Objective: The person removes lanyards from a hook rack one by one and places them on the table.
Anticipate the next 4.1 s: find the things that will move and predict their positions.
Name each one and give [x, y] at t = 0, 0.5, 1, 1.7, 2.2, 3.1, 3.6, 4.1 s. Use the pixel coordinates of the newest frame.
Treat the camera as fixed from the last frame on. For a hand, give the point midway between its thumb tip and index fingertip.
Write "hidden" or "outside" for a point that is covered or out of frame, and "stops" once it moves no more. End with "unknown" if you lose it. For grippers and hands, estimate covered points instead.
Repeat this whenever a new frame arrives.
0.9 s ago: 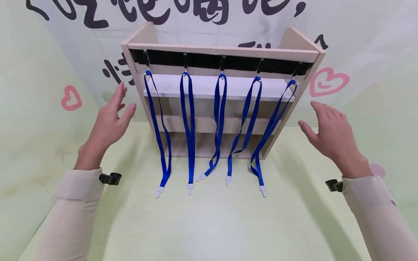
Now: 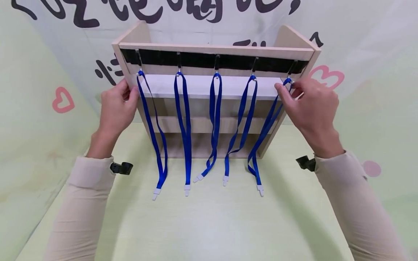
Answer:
blue lanyard with white clip: [265, 131] [273, 134] [287, 131] [318, 135] [336, 133] [316, 170] [309, 162] [299, 159]
right hand: [288, 87] [294, 87] [325, 79] [369, 87] [383, 83] [337, 139] [331, 131] [309, 141]

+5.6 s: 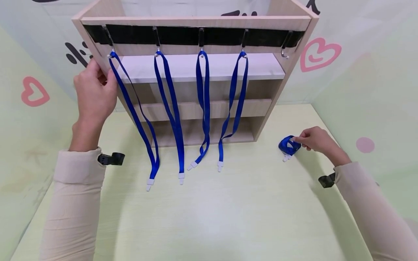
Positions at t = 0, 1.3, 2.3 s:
right hand: [300, 143] [271, 94] [243, 60]

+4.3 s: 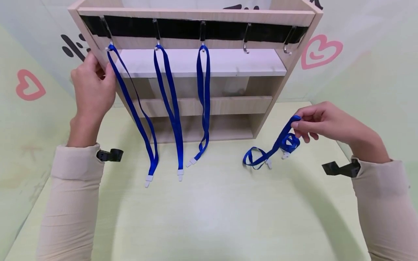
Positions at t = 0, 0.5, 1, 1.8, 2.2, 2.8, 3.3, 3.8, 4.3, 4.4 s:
right hand: [296, 130] [283, 122] [263, 147] [268, 164] [270, 155] [262, 137] [245, 121] [235, 103] [222, 87] [220, 82]

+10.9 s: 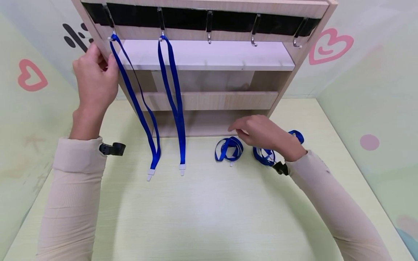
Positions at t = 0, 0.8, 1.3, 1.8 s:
right hand: [234, 132] [205, 104] [175, 71] [158, 58]

